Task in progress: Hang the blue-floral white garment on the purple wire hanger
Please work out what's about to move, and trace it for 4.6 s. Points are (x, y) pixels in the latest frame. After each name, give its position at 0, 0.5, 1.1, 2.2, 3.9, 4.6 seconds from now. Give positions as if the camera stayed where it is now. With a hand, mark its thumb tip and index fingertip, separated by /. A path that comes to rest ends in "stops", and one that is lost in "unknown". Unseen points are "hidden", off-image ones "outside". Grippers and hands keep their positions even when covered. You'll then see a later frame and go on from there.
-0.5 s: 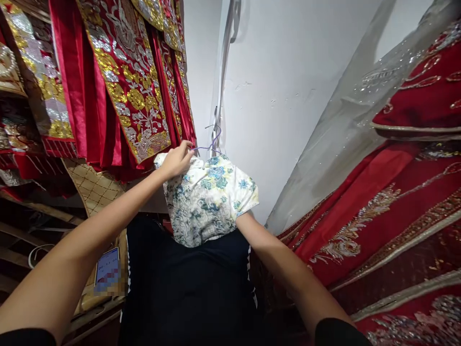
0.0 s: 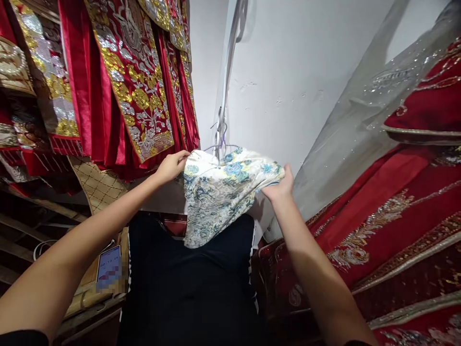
blue-floral white garment: (218, 192) (228, 185) (229, 194) (185, 216) (208, 194) (212, 201)
purple wire hanger: (220, 151) (232, 138) (215, 137) (188, 184) (215, 149) (217, 162)
left hand: (188, 160)/(191, 158) (208, 146)/(212, 142) (223, 122)/(227, 129) (198, 159)/(199, 161) (206, 191)/(202, 195) (214, 207)/(210, 214)
right hand: (284, 160)/(260, 160) (301, 153)/(289, 147) (235, 218)/(219, 193) (214, 186)/(209, 175) (258, 162)/(253, 167) (262, 173)/(261, 170)

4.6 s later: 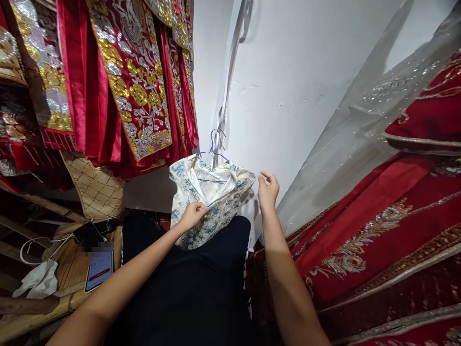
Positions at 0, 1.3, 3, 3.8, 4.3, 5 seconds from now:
blue-floral white garment: (209, 202) (202, 198) (218, 201) (203, 203) (189, 227) (201, 227)
left hand: (211, 208)/(207, 215) (216, 162)/(214, 165) (209, 176)/(211, 175) (176, 180)/(178, 178) (177, 200)/(177, 201) (203, 197)/(211, 202)
right hand: (260, 175)/(259, 173) (202, 213)/(208, 223) (280, 187)/(282, 192) (244, 205)/(249, 209) (215, 206)/(213, 206) (201, 204)/(195, 213)

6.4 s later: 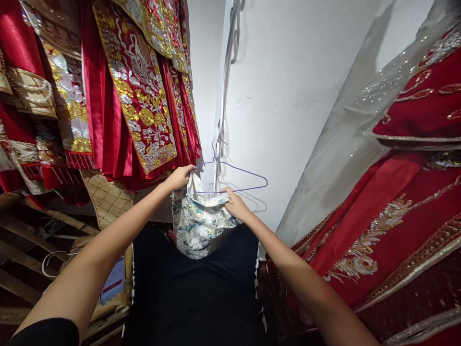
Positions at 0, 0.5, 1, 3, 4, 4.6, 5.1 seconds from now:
blue-floral white garment: (202, 219) (215, 206) (212, 207) (212, 198) (207, 205) stops
purple wire hanger: (220, 173) (217, 163) (216, 166) (219, 162) (218, 170) stops
left hand: (190, 176)/(198, 171) (187, 166)/(183, 163) (186, 173)/(178, 178) (201, 199)/(200, 194) (195, 217)/(194, 215) (208, 232)/(208, 226) (210, 232)/(212, 232)
right hand: (227, 203)/(222, 195) (261, 175)/(257, 177) (254, 178)/(240, 185) (241, 184)/(247, 173) (208, 224)/(206, 233) (212, 228)/(209, 233) (210, 231)/(209, 239)

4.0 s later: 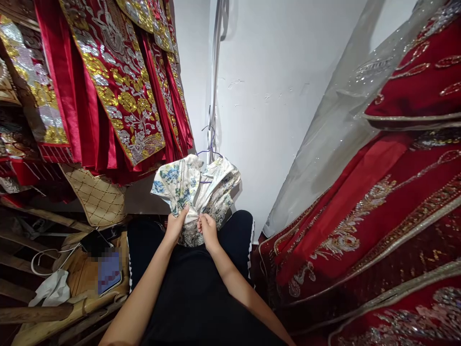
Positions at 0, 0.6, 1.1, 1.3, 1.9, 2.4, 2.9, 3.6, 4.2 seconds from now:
left hand: (188, 209)/(187, 208) (201, 223)/(201, 218) (203, 223)/(205, 223) (202, 222)/(204, 225) (202, 222)/(204, 225) (201, 221)/(203, 224) (202, 221)/(203, 226) (200, 221)/(200, 225) (209, 180)/(211, 174)
right hand: (201, 216)/(200, 224) (205, 219)/(203, 223) (203, 222)/(203, 229) (203, 221)/(202, 227) (207, 213)/(204, 218) (206, 203)/(203, 208) (209, 193)/(206, 198) (215, 171)/(213, 175) (212, 173)/(210, 178)

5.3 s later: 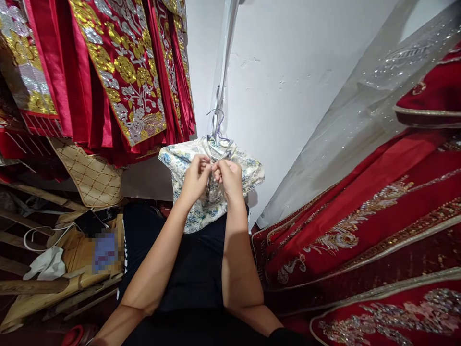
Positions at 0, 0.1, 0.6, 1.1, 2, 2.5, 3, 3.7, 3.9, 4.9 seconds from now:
blue-floral white garment: (209, 183) (209, 183) (205, 183) (202, 189) (202, 198) (204, 198) (194, 199) (189, 193) (189, 192) (204, 192)
purple wire hanger: (218, 140) (218, 140) (218, 140) (218, 140) (218, 140) (218, 140) (218, 140) (218, 140) (221, 150) (221, 147)
left hand: (213, 168)/(214, 163) (212, 161)/(214, 152) (209, 143)/(209, 148) (165, 170)/(163, 170) (206, 166)/(205, 167) (197, 205)/(188, 205) (179, 191)/(173, 198) (172, 172)/(166, 175) (177, 160)/(171, 164) (193, 149)/(193, 152)
right hand: (217, 164)/(215, 170) (217, 164)/(215, 171) (213, 170)/(212, 178) (201, 181)/(202, 187) (210, 165)/(199, 173) (222, 169)/(223, 165) (210, 169)/(207, 170) (216, 175)/(218, 180) (216, 175)/(221, 182) (244, 167)/(263, 153)

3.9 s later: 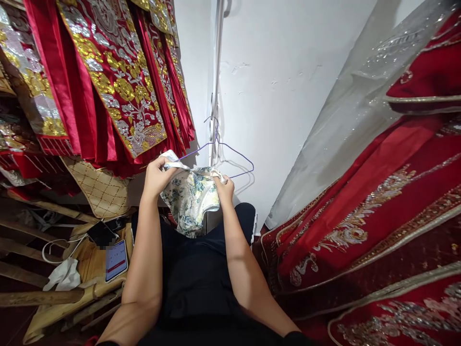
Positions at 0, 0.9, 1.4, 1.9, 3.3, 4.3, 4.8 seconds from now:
blue-floral white garment: (192, 197) (206, 196) (214, 190) (209, 188) (188, 196) (204, 183) (209, 189)
purple wire hanger: (212, 156) (217, 152) (213, 148) (210, 148) (180, 150) (207, 138) (208, 150)
left hand: (178, 167)/(172, 171) (193, 155)/(193, 157) (181, 143)/(183, 146) (184, 150)/(182, 154) (175, 147)/(181, 149) (196, 192)/(207, 178) (206, 190)/(208, 186)
right hand: (218, 178)/(223, 185) (244, 168)/(261, 153) (251, 167)/(246, 171) (248, 157)/(239, 162) (222, 169)/(215, 147) (255, 141)/(252, 148) (255, 154)/(251, 160)

